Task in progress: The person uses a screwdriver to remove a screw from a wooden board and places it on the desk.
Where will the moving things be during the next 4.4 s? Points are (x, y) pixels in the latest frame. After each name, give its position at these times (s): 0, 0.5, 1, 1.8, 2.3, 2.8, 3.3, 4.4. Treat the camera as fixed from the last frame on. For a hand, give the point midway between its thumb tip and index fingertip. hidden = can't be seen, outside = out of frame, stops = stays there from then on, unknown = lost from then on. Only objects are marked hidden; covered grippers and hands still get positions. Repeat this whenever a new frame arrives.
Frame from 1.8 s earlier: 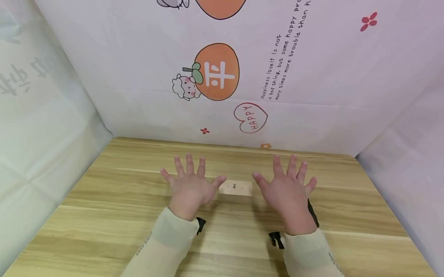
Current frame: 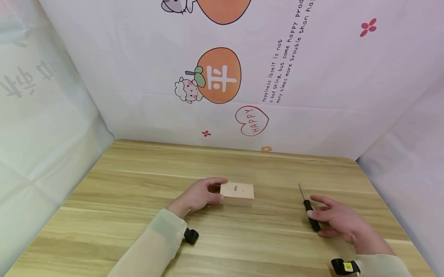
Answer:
black-handled screwdriver: (309, 207) (307, 206) (310, 205) (302, 180) (296, 176) (290, 173) (296, 171) (275, 168)
right hand: (314, 204) (312, 207) (314, 207) (309, 184) (303, 182) (300, 179) (319, 169) (289, 150)

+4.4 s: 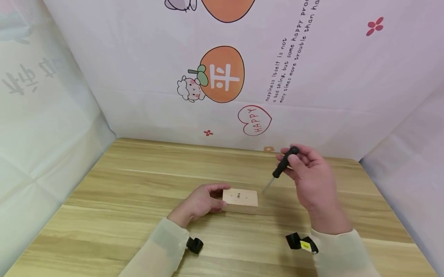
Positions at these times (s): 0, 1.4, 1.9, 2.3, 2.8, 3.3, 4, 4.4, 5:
black-handled screwdriver: (280, 169) (246, 178) stops
right hand: (293, 151) (253, 162) (248, 167) (243, 165) stops

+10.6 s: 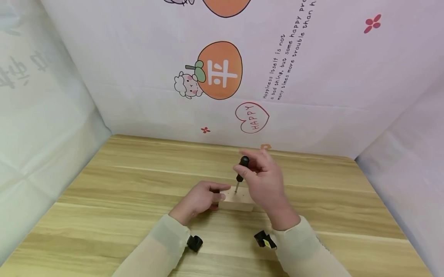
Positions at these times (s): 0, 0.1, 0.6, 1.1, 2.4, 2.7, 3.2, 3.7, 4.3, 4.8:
right hand: (240, 159) (243, 160) (243, 165) (241, 164) (243, 164) (245, 167) (239, 165) stops

